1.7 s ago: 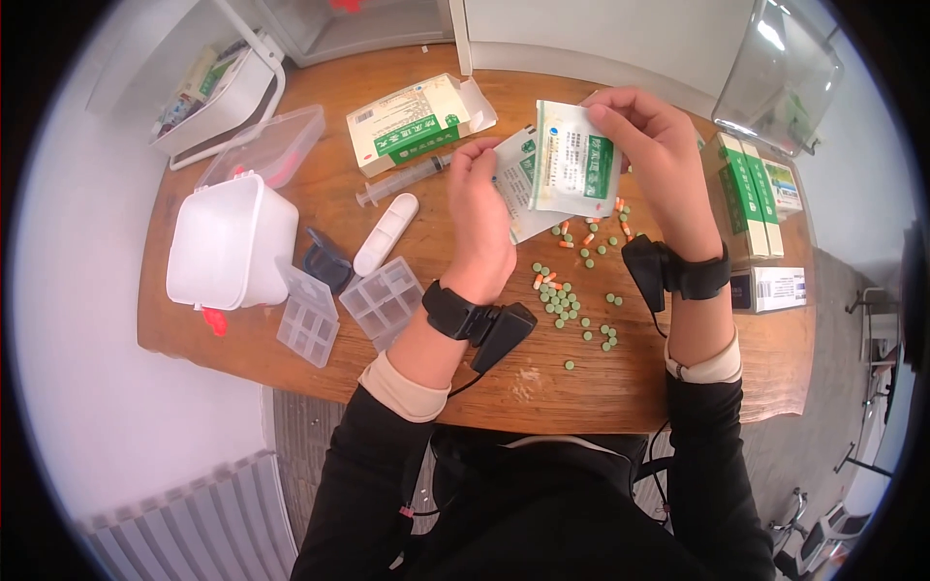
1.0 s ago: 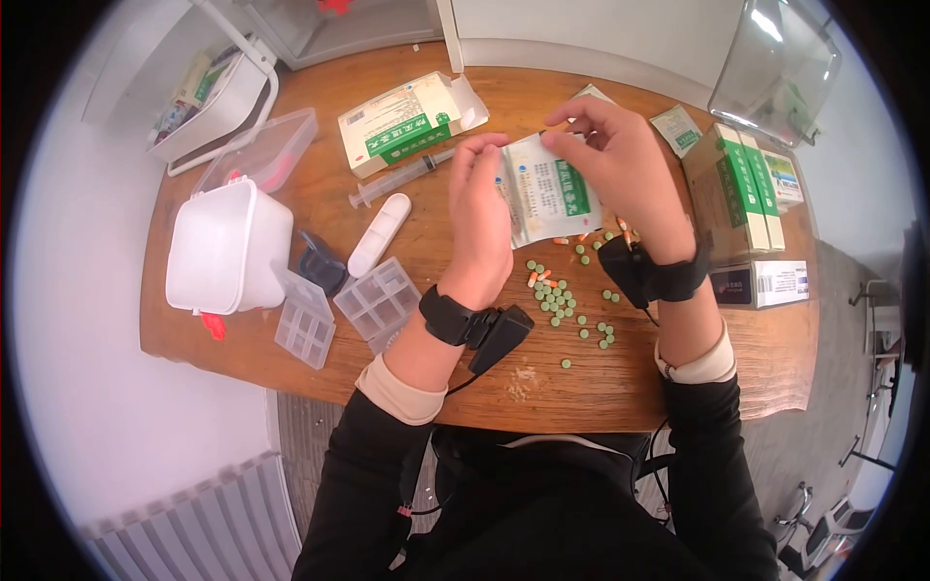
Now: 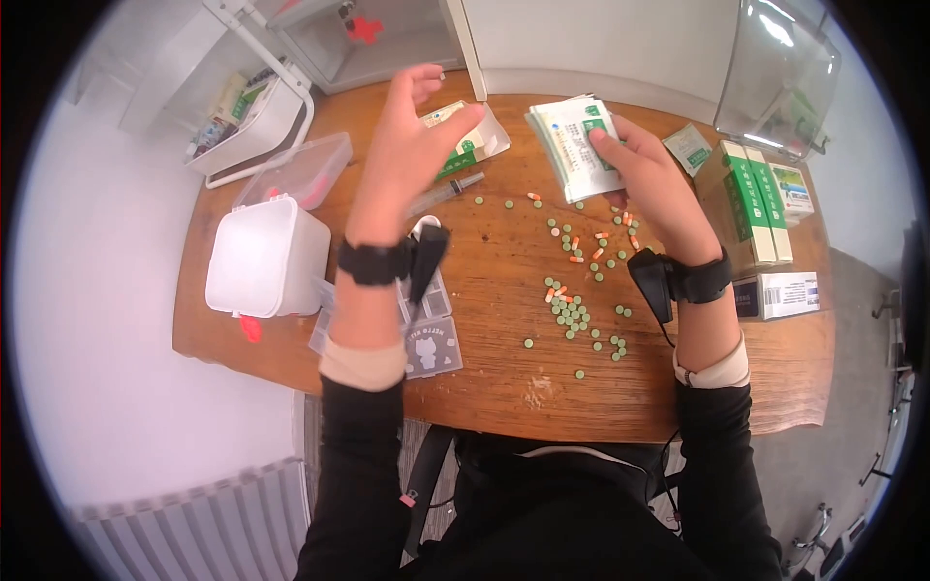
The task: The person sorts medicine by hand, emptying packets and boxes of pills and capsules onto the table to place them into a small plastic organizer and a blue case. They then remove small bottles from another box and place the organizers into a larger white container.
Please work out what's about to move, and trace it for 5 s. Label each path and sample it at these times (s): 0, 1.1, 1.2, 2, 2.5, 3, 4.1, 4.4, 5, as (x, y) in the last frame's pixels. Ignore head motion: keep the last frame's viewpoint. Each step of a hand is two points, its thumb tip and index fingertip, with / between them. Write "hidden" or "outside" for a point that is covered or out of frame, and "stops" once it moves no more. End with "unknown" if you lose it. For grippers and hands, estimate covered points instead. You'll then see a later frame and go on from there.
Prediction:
stack of white and green medicine sachets: (577, 148) (600, 158) (595, 163) (596, 155) (564, 126) hidden hidden hidden hidden
cream and green medicine box: (458, 138) (497, 150) (504, 158) (535, 182) (532, 178) (542, 186) (434, 126) (449, 126) (433, 152)
left hand: (477, 110)/(437, 69) (504, 200)/(468, 91) (507, 210)/(481, 99) (547, 234)/(519, 114) (546, 224)/(500, 114) (540, 224)/(518, 127) (428, 166)/(411, 89) (436, 165)/(437, 97) (581, 224)/(591, 197)
right hand: (591, 127)/(571, 137) (621, 146)/(627, 160) (616, 149)/(623, 160) (615, 138)/(621, 138) (579, 150)/(584, 146) (589, 196)/(578, 179) (643, 132)/(631, 124) (650, 136)/(647, 130) (605, 184)/(607, 172)

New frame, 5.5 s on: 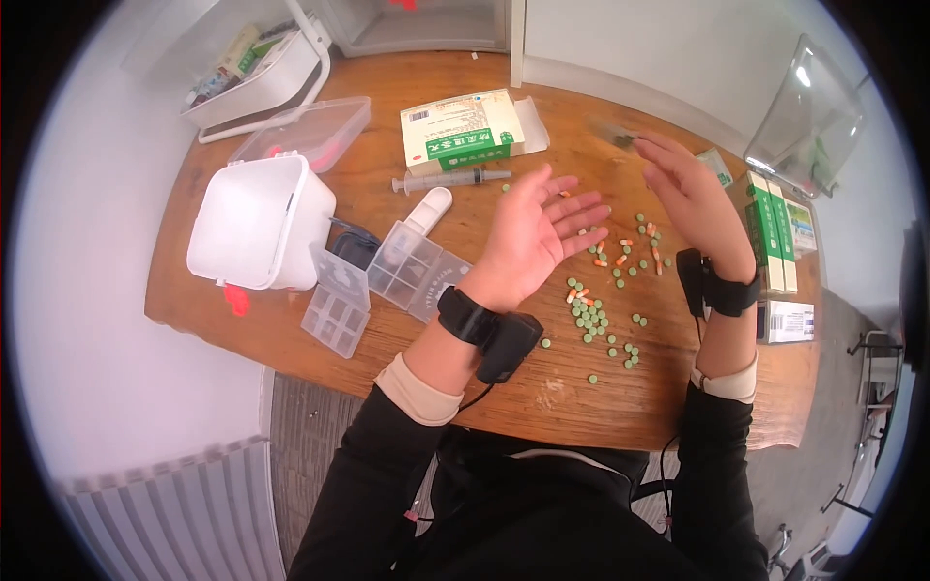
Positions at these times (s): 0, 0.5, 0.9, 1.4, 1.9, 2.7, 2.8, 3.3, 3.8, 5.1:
white and green medicine sachet: (615, 135) (554, 200) (560, 205) (560, 202) (571, 221) (582, 220) (580, 219) (585, 224) (617, 264) (575, 283)
white and green medicine sachet: (715, 166) hidden hidden hidden (593, 186) (652, 177) (659, 188) (682, 206) (630, 256) (579, 277)
left hand: (545, 165)/(580, 183) (533, 158)/(566, 151) (543, 167)/(569, 154) (541, 167)/(575, 163) (537, 160)/(592, 165) (560, 181)/(591, 160) (559, 184)/(585, 163) (585, 204)/(602, 162) (601, 199)/(632, 202) (503, 138)/(483, 72)
right hand: (647, 171)/(639, 147) (671, 155)/(669, 140) (681, 156)/(688, 134) (683, 157)/(684, 150) (627, 228)/(630, 219) (696, 177)/(700, 164) (707, 170)/(707, 161) (720, 165)/(717, 156) (652, 211)/(644, 198) (606, 278)/(593, 273)

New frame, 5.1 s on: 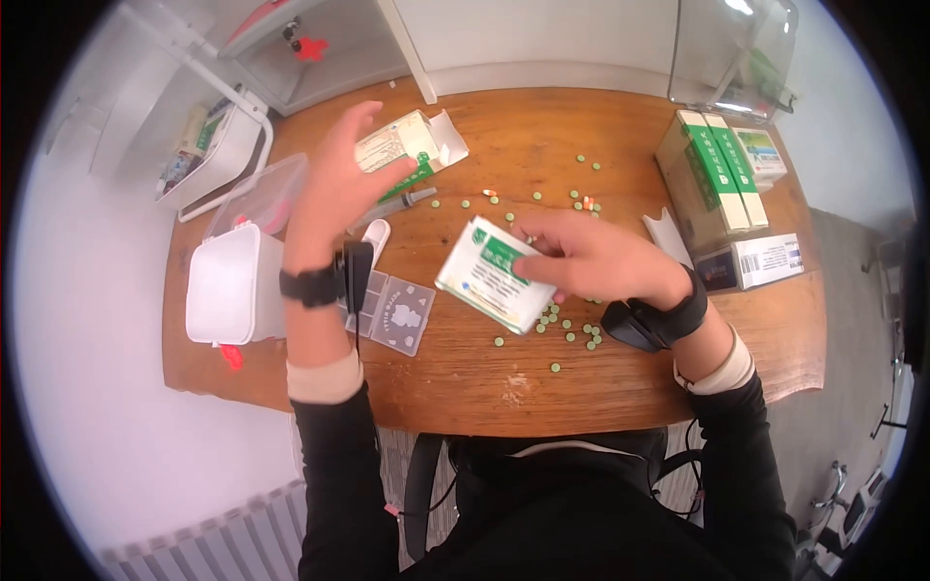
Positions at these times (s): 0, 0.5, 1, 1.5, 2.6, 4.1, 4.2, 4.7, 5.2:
cream and green medicine box: (400, 153) (402, 134) (464, 157) (473, 166) (498, 179) (503, 203) (507, 205) (512, 206) (519, 210)
white and green medicine sachet: (493, 280) (505, 223) (558, 120) (551, 151) (546, 160) hidden hidden hidden hidden
white and green medicine sachet: (497, 273) (509, 218) (561, 121) (557, 151) (550, 163) hidden hidden hidden hidden
left hand: (403, 163)/(373, 109) (410, 169)/(378, 95) (468, 203)/(437, 98) (472, 209)/(444, 107) (504, 222)/(487, 122) (477, 189)/(452, 150) (474, 191)/(455, 164) (489, 203)/(436, 152) (488, 205)/(466, 173)
right hand: (515, 269)/(510, 266) (534, 215)/(526, 214) (579, 138)/(578, 132) (590, 159)/(586, 150) (557, 183)/(555, 172) (559, 194)/(547, 164) (564, 195)/(552, 159) (550, 179)/(573, 162) (554, 169)/(555, 148)

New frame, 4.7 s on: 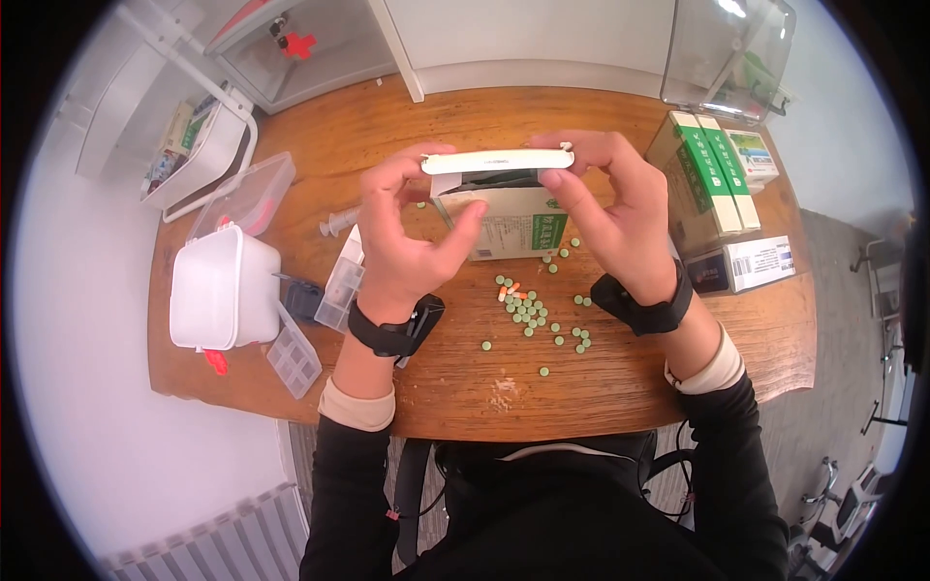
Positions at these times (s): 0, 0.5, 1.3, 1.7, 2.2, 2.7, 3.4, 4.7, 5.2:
cream and green medicine box: (501, 208) (495, 214) (487, 235) (508, 230) (657, 190) (785, 156) (762, 163) (751, 211) (751, 211)
left hand: (477, 205)/(423, 152) (476, 207)/(454, 174) (461, 226)/(484, 189) (462, 214)/(479, 180) (400, 178)/(425, 145) (410, 176)/(439, 165) (427, 182)/(449, 172) (259, 262)/(297, 244) (441, 355)/(441, 330)
right hand: (542, 181)/(566, 163) (546, 170)/(547, 148) (525, 218)/(535, 203) (528, 214)/(534, 198) (624, 203)/(628, 113) (789, 139)/(796, 114) (745, 167)/(754, 140) (693, 185)/(678, 177) (730, 189)/(711, 196)

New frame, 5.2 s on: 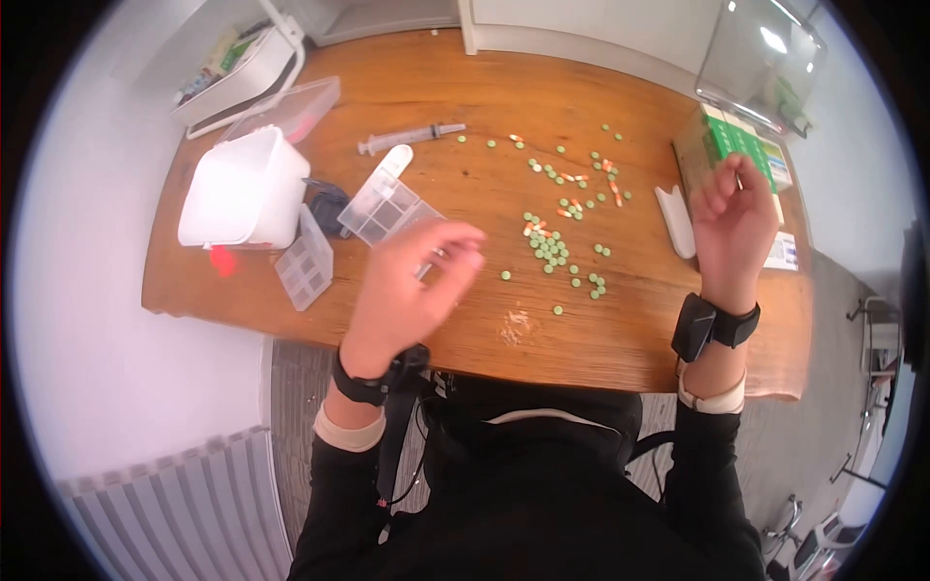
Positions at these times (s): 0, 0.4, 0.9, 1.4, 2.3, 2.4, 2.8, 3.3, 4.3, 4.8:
left hand: (472, 258)/(476, 237) (569, 237)/(575, 220) (405, 156)/(402, 138) (495, 195)/(498, 179) (621, 326)/(612, 322) (617, 343)/(608, 341) (617, 349)/(618, 334) (622, 349)/(631, 333) (478, 114)/(478, 124) (394, 183)/(391, 153)
right hand: (748, 161)/(732, 162) (765, 118)/(737, 116) (731, 118)/(708, 121) (795, 132)/(791, 127) unknown

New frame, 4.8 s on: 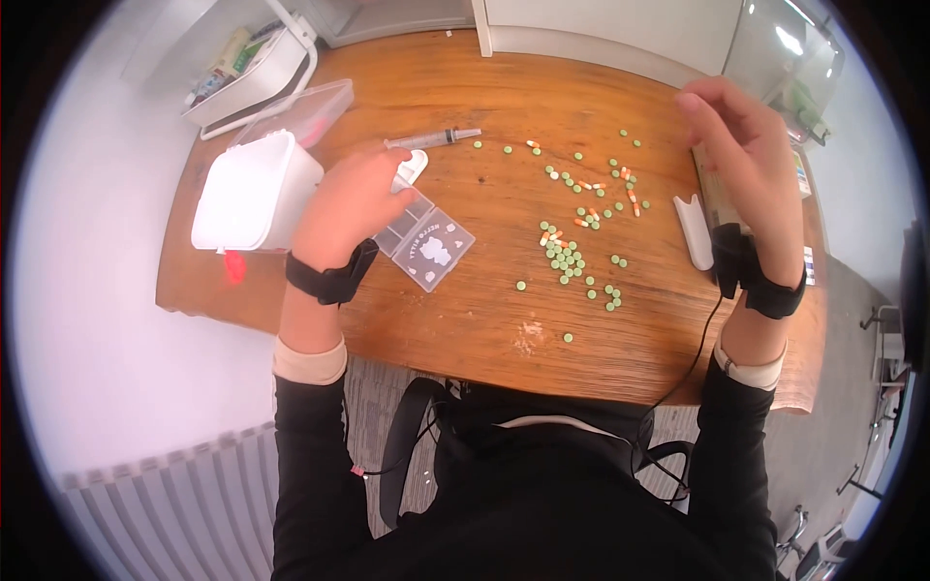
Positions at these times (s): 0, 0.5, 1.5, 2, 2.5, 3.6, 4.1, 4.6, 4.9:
clear pill organizer with cartoon lid: (417, 237) (463, 216) (507, 105) (450, 80) (466, 82) (447, 92) stops
clear plastic syringe: (429, 139) (429, 139) (429, 139) (429, 139) (429, 139) (422, 136) (211, 164) (251, 195) (256, 193)
left hand: (408, 190)/(405, 160) (442, 166)/(443, 152) (459, 123)/(467, 99) (446, 101)/(438, 79) (451, 101)/(441, 84) (411, 141)/(417, 128) (225, 176)/(224, 176) (256, 218)/(251, 218) (236, 214)/(239, 196)
right hand: (683, 97)/(684, 105) (707, 97)/(703, 106) (619, 140)/(620, 121) (628, 140)/(627, 125) (633, 141)/(633, 126) (652, 149)/(640, 128) (656, 144)/(644, 125) (660, 147)/(648, 124) (664, 147)/(651, 122)

